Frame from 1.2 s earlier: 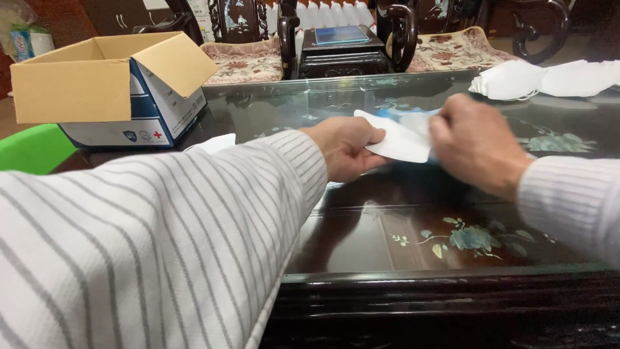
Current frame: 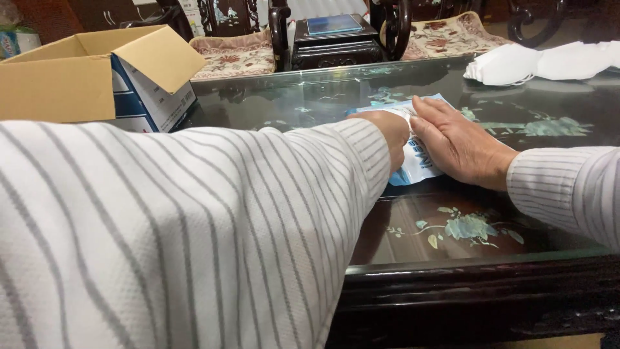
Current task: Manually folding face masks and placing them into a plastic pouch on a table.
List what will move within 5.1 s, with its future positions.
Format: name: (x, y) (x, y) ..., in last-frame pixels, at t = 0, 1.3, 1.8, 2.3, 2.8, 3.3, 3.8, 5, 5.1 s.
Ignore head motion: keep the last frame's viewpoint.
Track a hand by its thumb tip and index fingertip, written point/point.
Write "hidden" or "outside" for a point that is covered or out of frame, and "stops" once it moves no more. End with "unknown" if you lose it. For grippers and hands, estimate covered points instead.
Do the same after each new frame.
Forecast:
blue and white plastic pouch: (415, 141) (429, 133) (523, 122) (526, 121) (529, 122) (506, 109) (506, 109) (506, 109) (507, 120)
white face mask with ear loops: (186, 146) (186, 146) (186, 146) (195, 151) (195, 147) (335, 71) (361, 123) (355, 132) (354, 131)
left hand: (396, 153)/(397, 146) (315, 140)/(314, 140) (313, 141)/(312, 140) (195, 150)/(157, 150) (199, 165)/(168, 157) (319, 79)/(308, 87) (354, 126)/(353, 135) (351, 128)/(352, 124) (349, 128)/(350, 123)
right hand: (410, 117)/(407, 100) (428, 131)/(435, 130) (522, 116)/(542, 131) (527, 111)/(542, 127) (528, 111)/(543, 129) (455, 54)/(444, 84) (369, 111)/(372, 126) (455, 86)/(481, 74) (476, 109)/(518, 105)

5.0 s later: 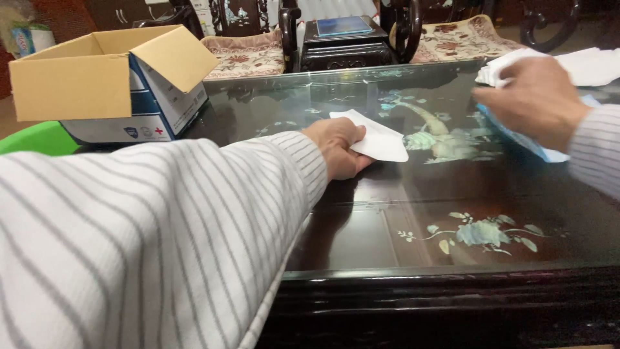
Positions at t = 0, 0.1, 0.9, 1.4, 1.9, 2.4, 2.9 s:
blue and white plastic pouch: (533, 138) (533, 129) (440, 136) (405, 153) (433, 145) (423, 144) (427, 139)
white face mask with ear loops: (373, 138) (371, 136) (400, 129) hidden hidden hidden hidden
left hand: (364, 131)/(365, 128) (361, 131)/(362, 127) (390, 120)/(388, 120) (360, 116)/(363, 121) (391, 151)/(406, 128) (353, 174)/(368, 173) (378, 126)/(376, 126)
right hand: (472, 91)/(498, 80) (492, 115)/(535, 111) (424, 109)/(426, 123) (393, 107)/(405, 116) (433, 120)/(430, 104) (430, 130)/(426, 113) (416, 132)/(421, 138)

